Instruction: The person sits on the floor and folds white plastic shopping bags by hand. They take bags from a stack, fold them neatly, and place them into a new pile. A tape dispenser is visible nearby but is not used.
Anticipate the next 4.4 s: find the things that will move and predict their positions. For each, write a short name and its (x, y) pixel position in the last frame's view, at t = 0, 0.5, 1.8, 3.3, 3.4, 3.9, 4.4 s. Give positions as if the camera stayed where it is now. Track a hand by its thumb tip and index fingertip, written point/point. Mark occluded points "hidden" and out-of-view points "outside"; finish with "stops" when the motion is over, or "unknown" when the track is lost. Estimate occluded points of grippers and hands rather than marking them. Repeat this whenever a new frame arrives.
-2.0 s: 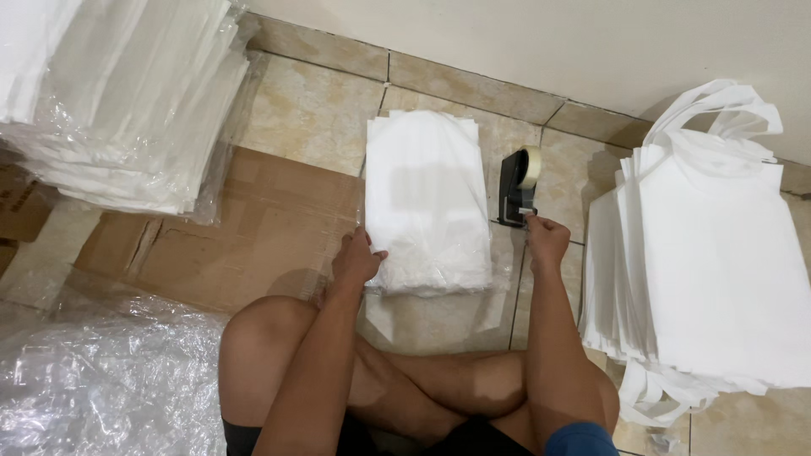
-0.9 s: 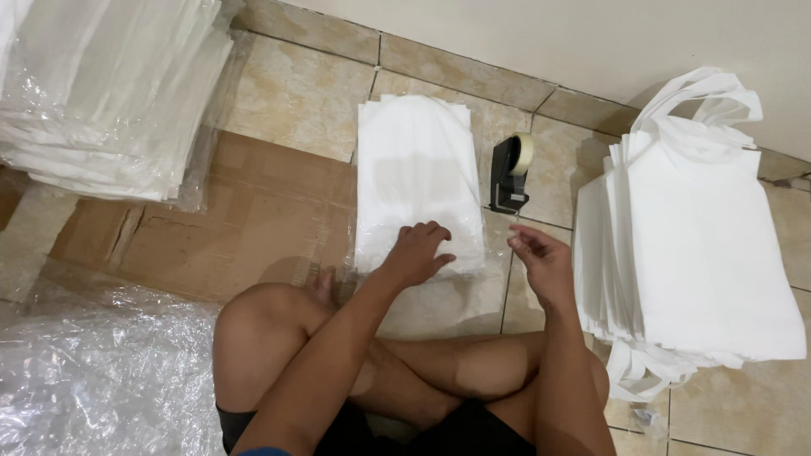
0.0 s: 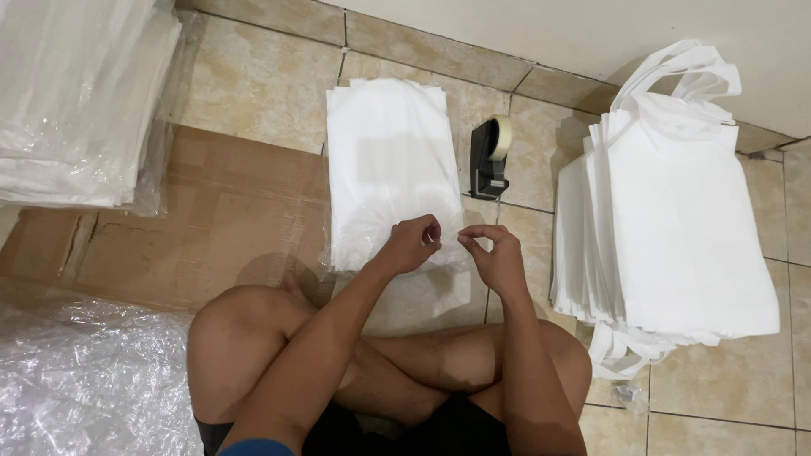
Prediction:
plastic-wrapped pack of white bags: (393, 175) (390, 177) (391, 177) (392, 174) (390, 208) (391, 227) (357, 164)
left hand: (440, 251)/(440, 245) (437, 254)/(439, 245) (429, 247)/(432, 241) (335, 151)/(324, 156) (345, 176)/(326, 185) (350, 197)/(327, 198) (251, 187)/(245, 144)
right hand: (461, 245)/(462, 241) (449, 250)/(447, 245) (442, 235)/(474, 216) (456, 188)/(468, 173) (445, 205)/(467, 199) (434, 235)/(443, 230) (438, 207)/(446, 184)

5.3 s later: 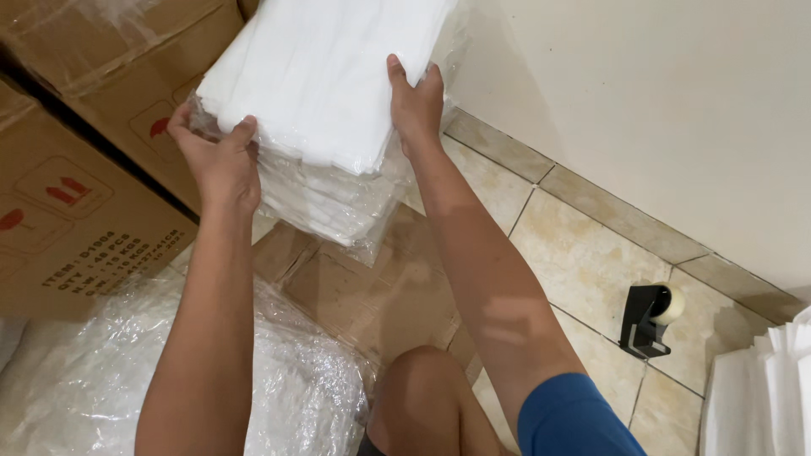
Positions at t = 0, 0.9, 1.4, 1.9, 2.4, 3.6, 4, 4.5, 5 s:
plastic-wrapped pack of white bags: (329, 70) (363, 64) (363, 64) hidden hidden hidden hidden hidden hidden
left hand: (253, 128)/(195, 110) (392, 159)/(367, 146) (751, 435)/(755, 411) outside outside outside outside outside outside
right hand: (397, 63)/(419, 70) (481, 125)/(498, 119) outside outside outside outside outside outside unknown

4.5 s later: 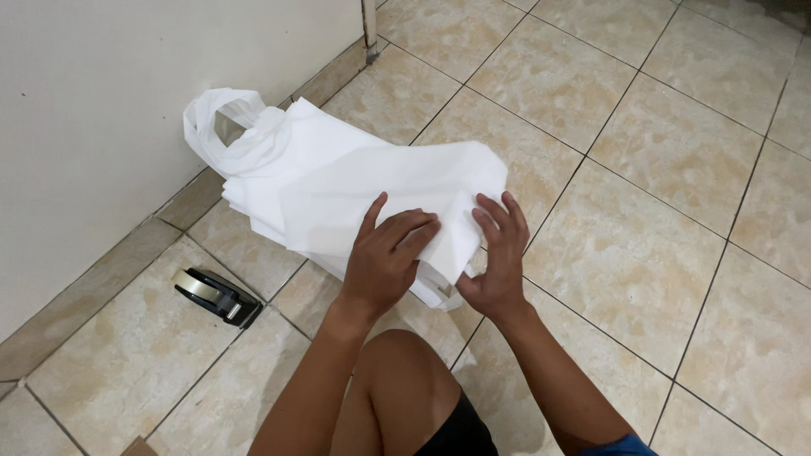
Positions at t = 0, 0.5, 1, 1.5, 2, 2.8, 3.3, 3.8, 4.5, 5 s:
white tote bag: (393, 203) (497, 168) (473, 313) (423, 356) (405, 365) (397, 369) (399, 373) (393, 373) hidden hidden
white tote bag: hidden (322, 183) (322, 183) (322, 183) (322, 183) (315, 215) (335, 235) (478, 362) (381, 380) (382, 377)
left hand: (421, 243)/(442, 231) (403, 202)/(422, 187) (384, 255)/(343, 197) (298, 313)/(310, 339) (275, 363)/(280, 387) (262, 364)/(268, 385) (260, 363)/(269, 381) (254, 363)/(271, 379) (250, 364)/(284, 344) (310, 426)/(303, 370)
right hand: (448, 255)/(474, 217) (666, 226)/(715, 196) (518, 260)/(513, 240) (465, 311)/(456, 294) (400, 285)/(380, 260) (442, 235)/(424, 220) (530, 172)/(518, 161) (681, 255)/(664, 226) (274, 400)/(269, 408) (255, 405)/(264, 394)

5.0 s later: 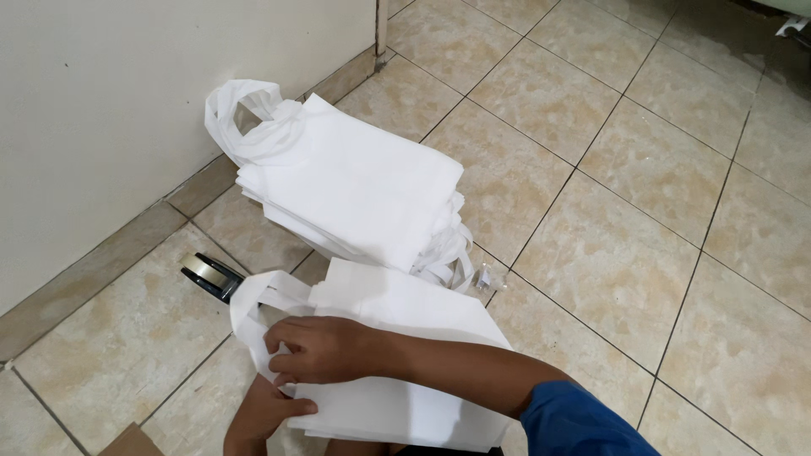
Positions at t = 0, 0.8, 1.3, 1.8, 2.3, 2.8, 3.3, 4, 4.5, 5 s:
white tote bag: (405, 348) (401, 362) (399, 359) (402, 361) (404, 361) (404, 369) (397, 369) hidden hidden hidden
white tote bag: (361, 180) (361, 180) (361, 180) (360, 180) (361, 182) (426, 218) (525, 222) (409, 361) (404, 370) (391, 374)
left hand: (317, 411)/(308, 359) (268, 345)/(286, 368) (266, 357)/(270, 372) (265, 355)/(271, 371) (266, 354)/(272, 370) (265, 356)/(270, 371) (257, 353)/(262, 359) (268, 351)/(276, 353) (312, 363)/(296, 363) (316, 379)/(314, 361)
right hand: (277, 377)/(285, 368) (418, 303)/(416, 296) (389, 287)/(384, 248) (407, 255)/(397, 243) (443, 243)/(433, 236) (525, 180)/(514, 168) (625, 164)/(643, 176) (313, 413)/(300, 386) (380, 333)/(387, 313) (433, 324)/(445, 299)

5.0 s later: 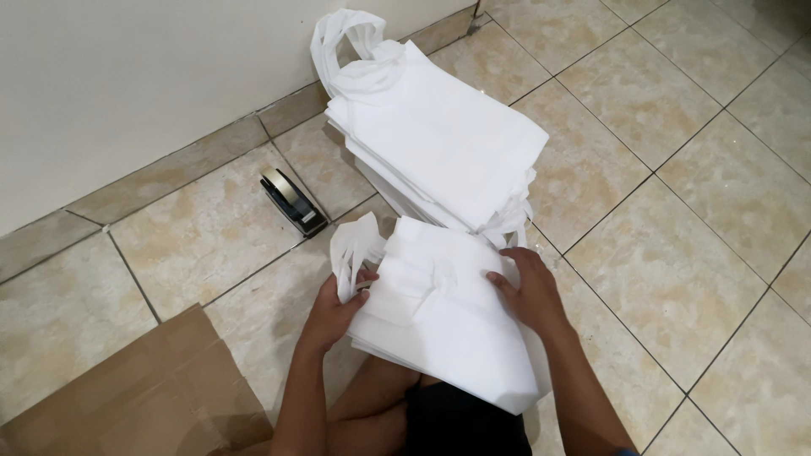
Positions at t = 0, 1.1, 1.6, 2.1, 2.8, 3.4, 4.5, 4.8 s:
white tote bag: (444, 310) (390, 331) (282, 319) (228, 327) (236, 315) stops
left hand: (371, 300)/(370, 284) (214, 333)/(206, 315) (107, 395)/(104, 381) (103, 389)/(50, 406) (309, 353)/(283, 318) (307, 326)/(292, 319) (294, 324)/(290, 331) (315, 328)/(289, 327)
right hand: (489, 278)/(503, 260) (485, 291)/(486, 266) (325, 266)/(324, 244) (303, 291)/(297, 248) (333, 283)/(340, 272) (295, 263)/(293, 274) (304, 270)/(312, 261) (291, 273)/(300, 262)

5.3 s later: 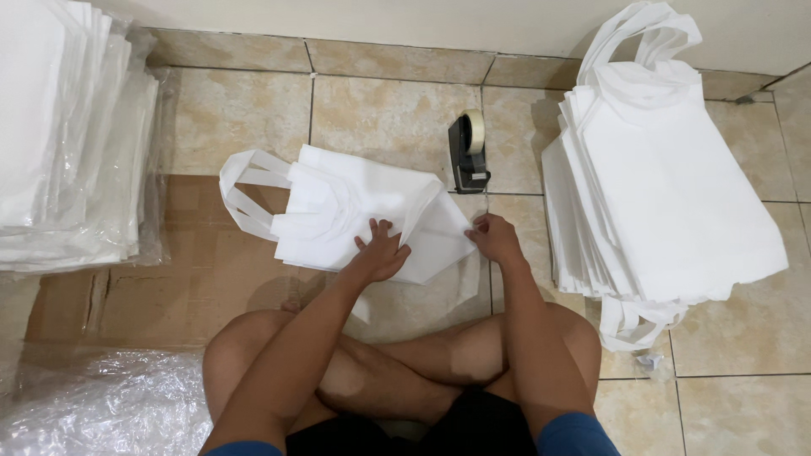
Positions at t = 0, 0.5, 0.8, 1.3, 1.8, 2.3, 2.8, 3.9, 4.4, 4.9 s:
white tote bag: (367, 213) (366, 212) (368, 213) (375, 213) (392, 221) stops
white tote bag: (684, 190) (684, 190) (684, 190) (684, 190) (684, 190) (684, 190) (697, 171) (691, 191) hidden hidden
left hand: (408, 254)/(408, 243) (408, 254)/(404, 245) (427, 266)/(406, 254) (415, 274)/(403, 254) (408, 275)/(400, 256) (412, 279)/(404, 258) (414, 281)/(406, 260) (411, 280)/(407, 260) (412, 280)/(406, 259) (415, 264)/(407, 247)
right hand: (470, 236)/(475, 228) (464, 222)/(466, 224) (459, 214)/(457, 209) (460, 233)/(474, 209) (495, 227)/(502, 212) (635, 248)/(646, 230) (697, 251)/(698, 227) (784, 270)/(782, 246) unknown

